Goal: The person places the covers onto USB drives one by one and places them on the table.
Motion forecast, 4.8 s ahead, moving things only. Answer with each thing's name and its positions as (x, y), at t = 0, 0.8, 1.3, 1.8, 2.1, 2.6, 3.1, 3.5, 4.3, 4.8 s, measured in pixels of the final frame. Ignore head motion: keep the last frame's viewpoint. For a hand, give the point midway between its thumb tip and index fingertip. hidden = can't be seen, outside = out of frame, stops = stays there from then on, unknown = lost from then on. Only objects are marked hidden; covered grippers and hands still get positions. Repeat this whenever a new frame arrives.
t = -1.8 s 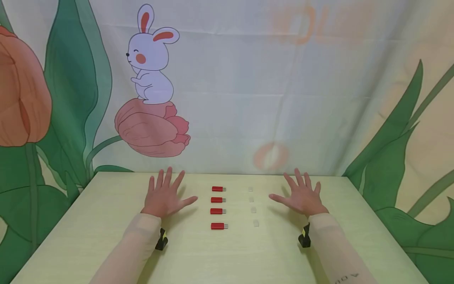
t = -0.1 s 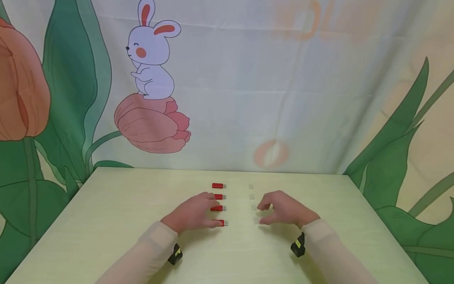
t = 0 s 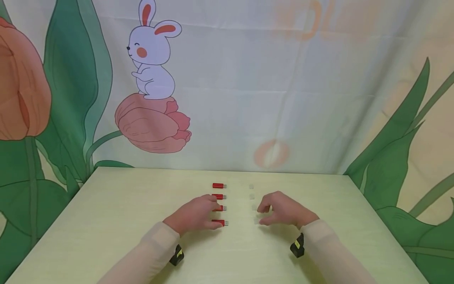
red USB drive: (220, 223) (220, 223) (220, 223) (221, 223) (220, 223) (220, 222) (222, 220) (223, 217) (224, 213) (225, 213)
clear USB cap: (257, 221) (257, 221) (257, 221) (256, 221) (256, 221) (256, 221) (256, 219) (255, 216) (252, 212) (247, 213)
right hand: (250, 210) (249, 212) (250, 213) (248, 214) (249, 214) (249, 215) (249, 213) (247, 211) (243, 207) (239, 208)

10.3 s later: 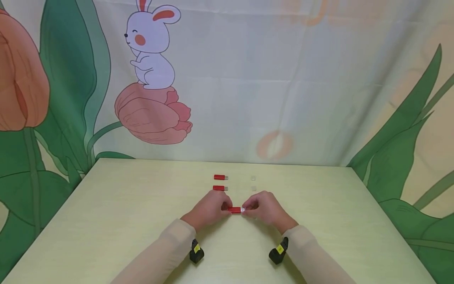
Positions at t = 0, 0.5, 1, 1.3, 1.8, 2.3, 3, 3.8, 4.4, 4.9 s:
left hand: (226, 204) (226, 205) (227, 204) (227, 205) (225, 200) (218, 193) stops
right hand: (236, 204) (236, 204) (236, 204) (236, 205) (238, 201) (249, 191) stops

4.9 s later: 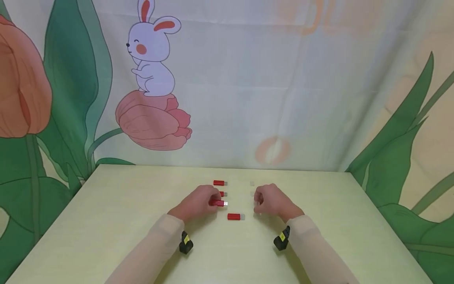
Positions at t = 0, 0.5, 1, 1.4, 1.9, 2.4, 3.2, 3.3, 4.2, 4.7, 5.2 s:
red USB drive: (219, 204) (221, 204) (222, 206) (222, 207) (224, 206) (224, 205) (229, 206) (229, 206) (231, 207) stops
clear USB cap: (256, 204) (254, 203) (249, 205) (248, 206) (250, 205) (248, 204) (243, 206) stops
left hand: (215, 199) (216, 199) (216, 201) (217, 201) (218, 201) (219, 199) (223, 200) (224, 200) stops
right hand: (249, 199) (245, 198) (240, 199) (240, 200) (240, 198) (239, 198) (237, 200) stops

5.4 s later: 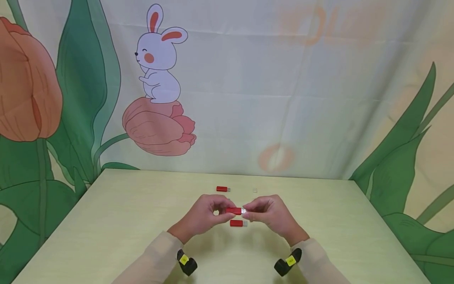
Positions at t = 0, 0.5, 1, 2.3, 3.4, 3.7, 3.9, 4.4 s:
left hand: (230, 206) (230, 205) (230, 204) (229, 207) (227, 205) (222, 199) (218, 196) (219, 193)
right hand: (236, 205) (234, 203) (237, 203) (237, 208) (238, 207) (241, 200) (245, 196) (247, 194)

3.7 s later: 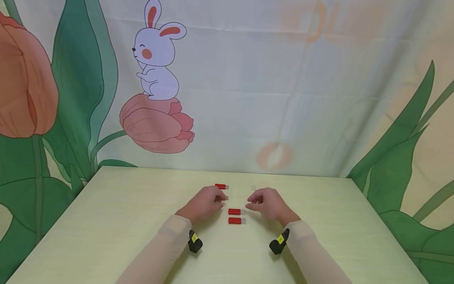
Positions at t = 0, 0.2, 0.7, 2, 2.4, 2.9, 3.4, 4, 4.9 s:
right hand: (239, 198) (243, 194) (245, 192) (246, 196) (247, 196) (249, 196) (247, 193) (246, 196) (240, 197)

